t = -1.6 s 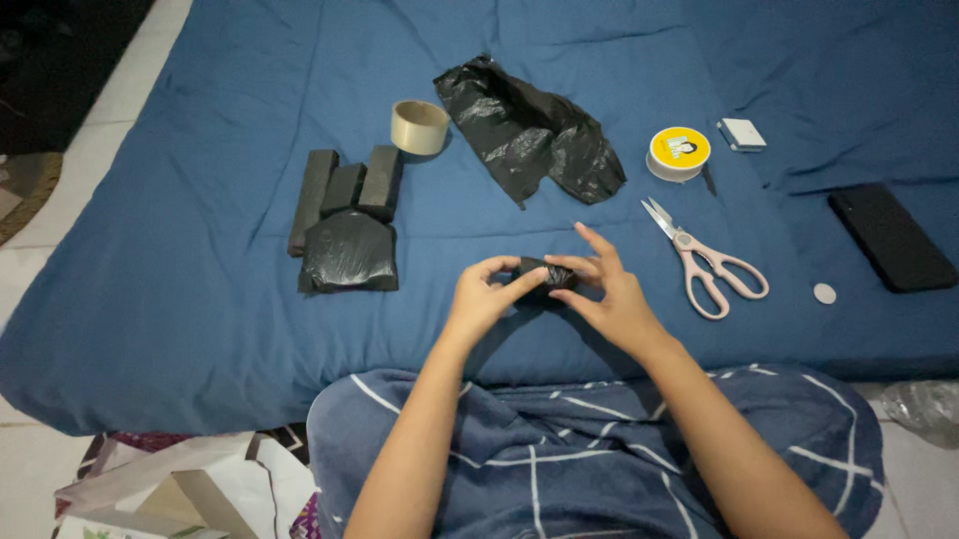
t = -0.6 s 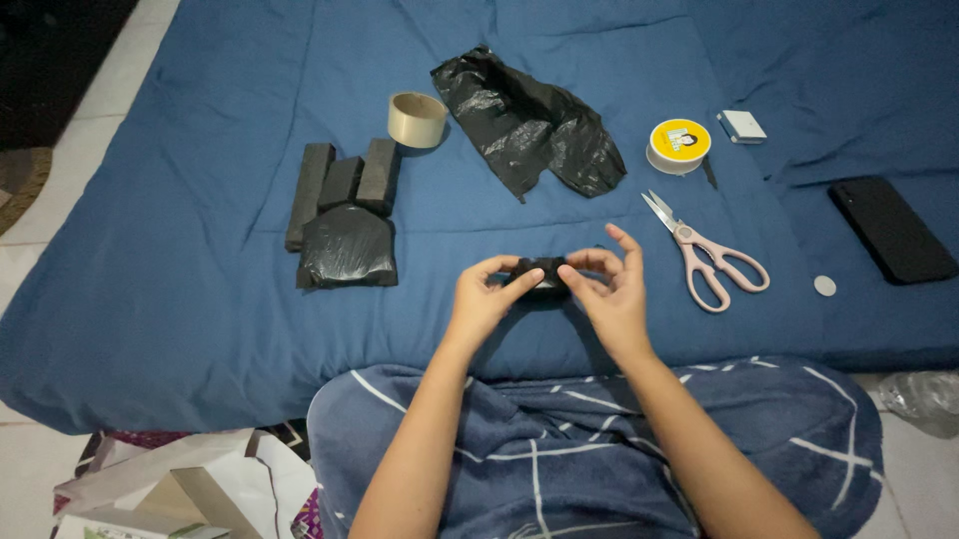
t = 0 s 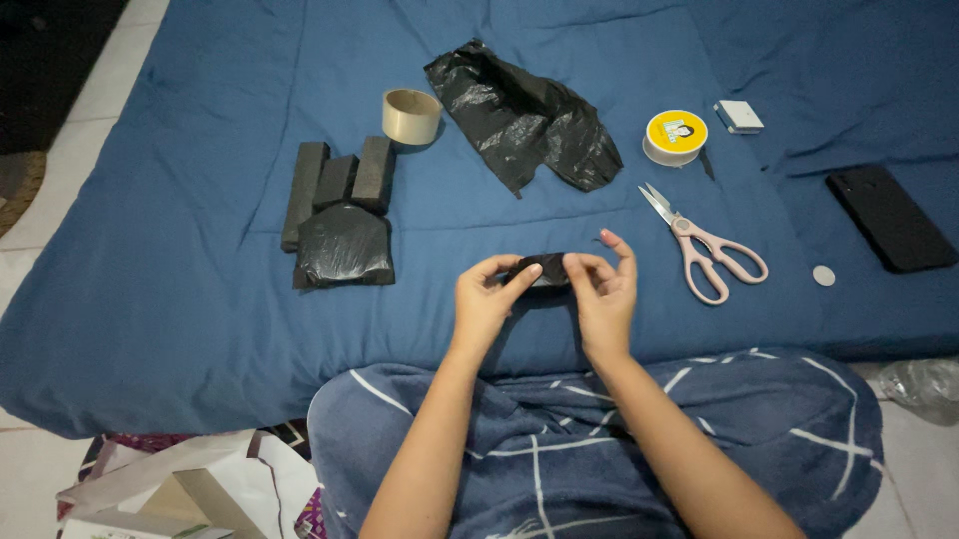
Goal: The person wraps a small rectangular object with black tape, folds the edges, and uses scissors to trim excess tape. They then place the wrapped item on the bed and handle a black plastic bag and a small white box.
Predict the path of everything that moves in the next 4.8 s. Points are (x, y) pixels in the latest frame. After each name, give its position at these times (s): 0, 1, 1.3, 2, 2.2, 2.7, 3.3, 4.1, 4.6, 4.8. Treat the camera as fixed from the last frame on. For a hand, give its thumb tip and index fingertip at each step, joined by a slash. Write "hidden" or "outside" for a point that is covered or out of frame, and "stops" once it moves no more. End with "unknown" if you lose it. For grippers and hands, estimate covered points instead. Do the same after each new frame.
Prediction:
small package wrapped in black plastic: (542, 275) (541, 285) (543, 289) (540, 297) (539, 296) (541, 295) (542, 294) (545, 296) stops
left hand: (535, 268)/(530, 266) (530, 283)/(522, 284) (532, 297)/(526, 297) (535, 322)/(522, 316) (534, 324)/(521, 323) (525, 303)/(496, 289) (539, 315)/(505, 280) (542, 321)/(512, 279) stops
right hand: (569, 260)/(604, 231) (560, 278)/(595, 254) (560, 294)/(602, 266) (560, 312)/(619, 269) (561, 313)/(618, 268) (565, 311)/(623, 264) (565, 310)/(622, 263) (571, 310)/(626, 264) (636, 286)/(645, 271) (638, 294)/(621, 293)

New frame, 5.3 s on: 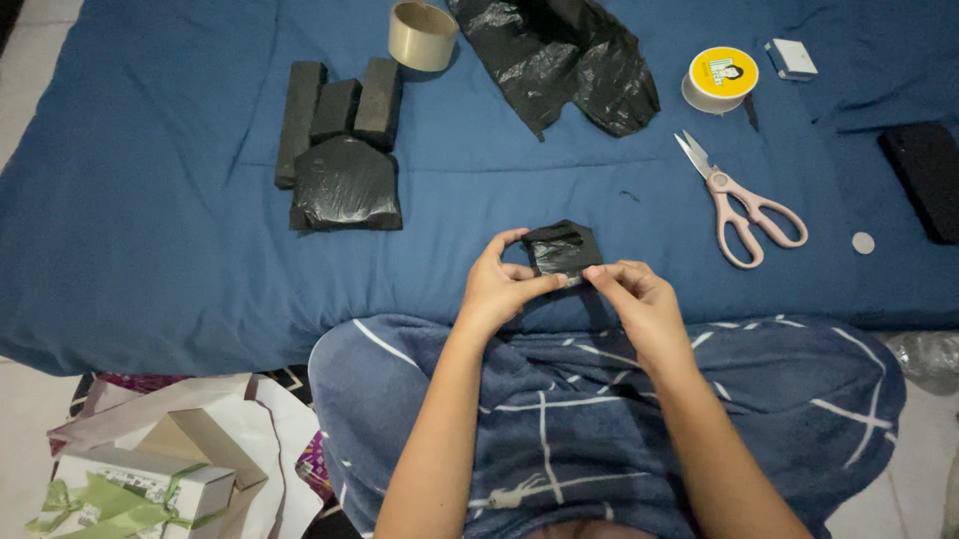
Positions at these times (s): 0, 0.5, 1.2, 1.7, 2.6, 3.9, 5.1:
small package wrapped in black plastic: (563, 252) (562, 253) (562, 252) (563, 252) (563, 252) (562, 253) (583, 267)
left hand: (562, 281)/(525, 235) (562, 281)/(523, 234) (562, 281)/(525, 234) (563, 283)/(524, 233) (564, 284)/(526, 231) (550, 267)/(532, 247) (562, 289)/(561, 251)
right hand: (597, 274)/(592, 277) (593, 274)/(592, 277) (582, 276)/(590, 271) (581, 280)/(593, 269) (581, 283)/(608, 263) (569, 278)/(602, 258) (585, 308)/(604, 250)

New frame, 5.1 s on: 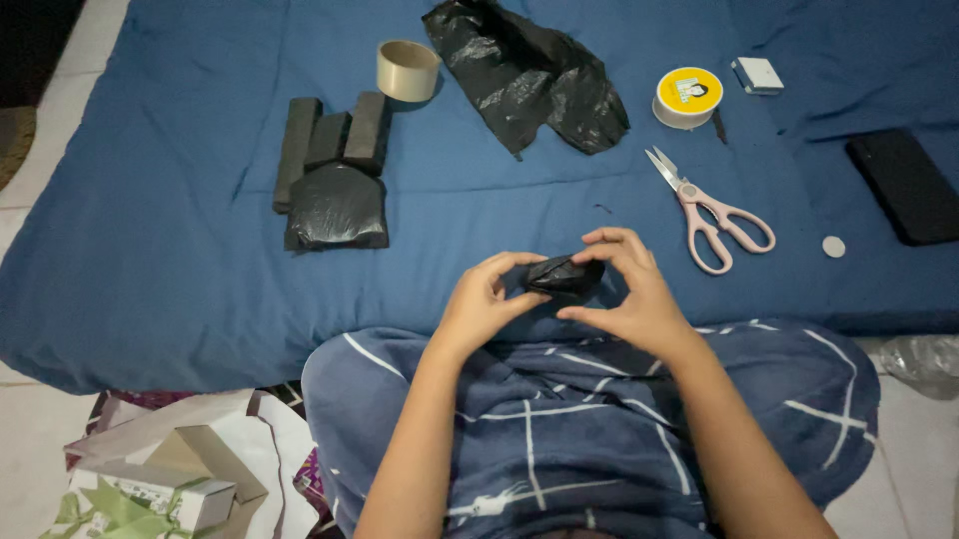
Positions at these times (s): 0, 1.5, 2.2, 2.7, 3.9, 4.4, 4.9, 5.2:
left hand: (544, 299)/(543, 263) (554, 299)/(549, 256) (558, 299)/(549, 263) (561, 300)/(550, 266) (556, 292)/(536, 244) (533, 295)/(518, 284) (533, 296)/(527, 274) (537, 296)/(533, 273)
right hand: (567, 317)/(582, 260) (590, 260)/(596, 240) (623, 271)/(605, 246) (559, 319)/(573, 280) (580, 292)/(597, 257) (582, 293)/(588, 266) (582, 293)/(584, 269) (580, 295)/(579, 271)

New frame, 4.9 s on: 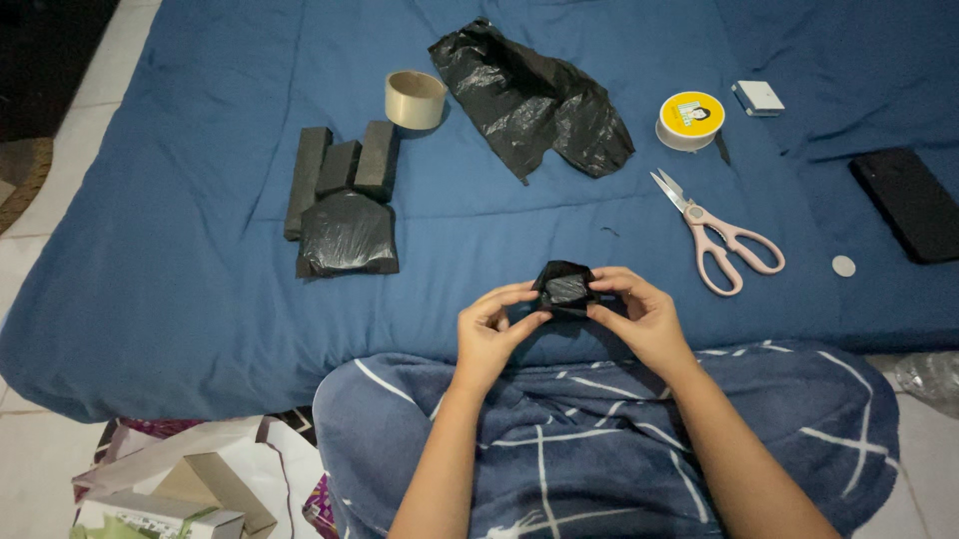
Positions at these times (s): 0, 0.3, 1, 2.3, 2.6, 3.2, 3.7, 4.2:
left hand: (542, 317)/(535, 295) (546, 317)/(542, 295) (551, 317)/(545, 297) (555, 307)/(553, 274) (548, 302)/(542, 270) (549, 302)/(552, 291) (548, 295)/(534, 270) (549, 302)/(547, 276)
right hand: (591, 314)/(592, 289) (590, 316)/(587, 292) (582, 327)/(585, 297) (583, 312)/(578, 275) (593, 320)/(609, 290) (593, 303)/(588, 288) (593, 297)/(590, 283) (590, 290)/(583, 268)

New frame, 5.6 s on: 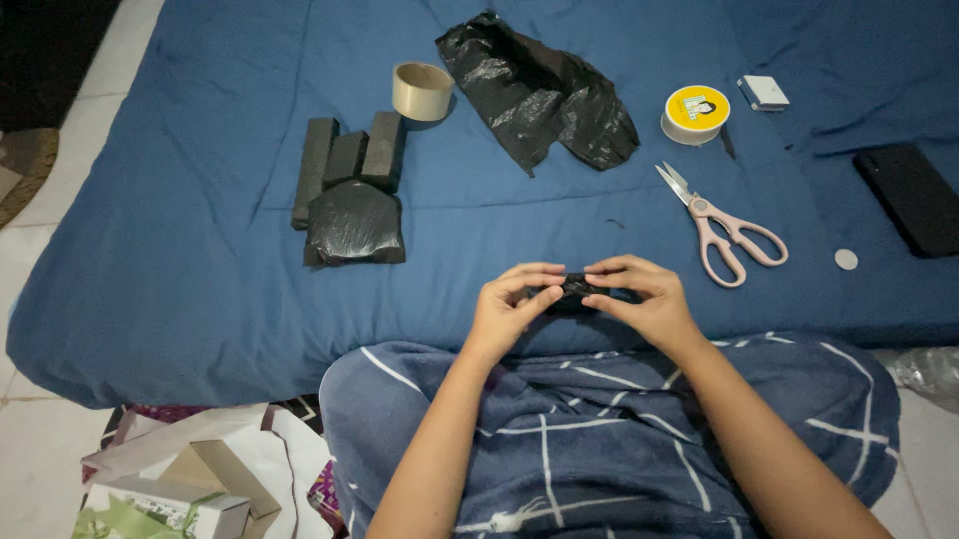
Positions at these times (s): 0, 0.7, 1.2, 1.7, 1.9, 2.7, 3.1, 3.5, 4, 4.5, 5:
left hand: (556, 293)/(558, 283) (555, 290)/(555, 284) (561, 296)/(569, 276) (553, 291)/(561, 276) (555, 286)/(563, 274) (572, 265)/(564, 250) (568, 289)/(565, 262) (530, 299)/(540, 293) (548, 299)/(555, 283) (550, 305)/(557, 293) (540, 316)/(550, 302)
right hand: (592, 304)/(589, 279) (580, 287)/(574, 279) (581, 286)/(576, 282) (592, 286)/(592, 263) (574, 277)/(570, 266) (569, 265)/(565, 259) (587, 286)/(583, 270) (590, 299)/(587, 283) (594, 307)/(590, 286) (593, 312)/(601, 293) (592, 312)/(599, 298)

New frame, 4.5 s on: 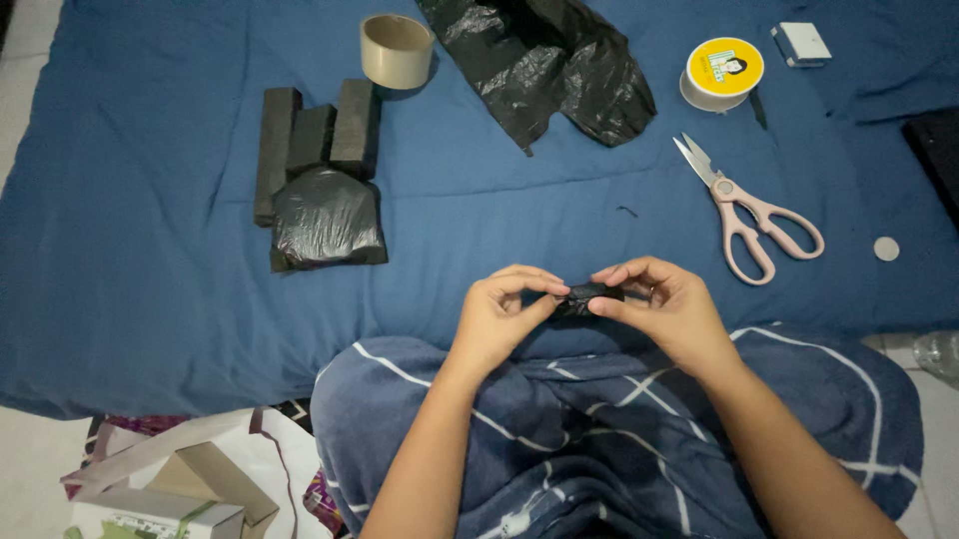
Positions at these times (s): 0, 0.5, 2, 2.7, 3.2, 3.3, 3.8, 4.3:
right hand: (602, 309)/(610, 287) (600, 309)/(608, 293) (588, 317)/(581, 291) (590, 313)/(586, 293) (603, 311)/(601, 284) (603, 307)/(602, 288) (601, 293)/(602, 286) (594, 287)/(590, 279)

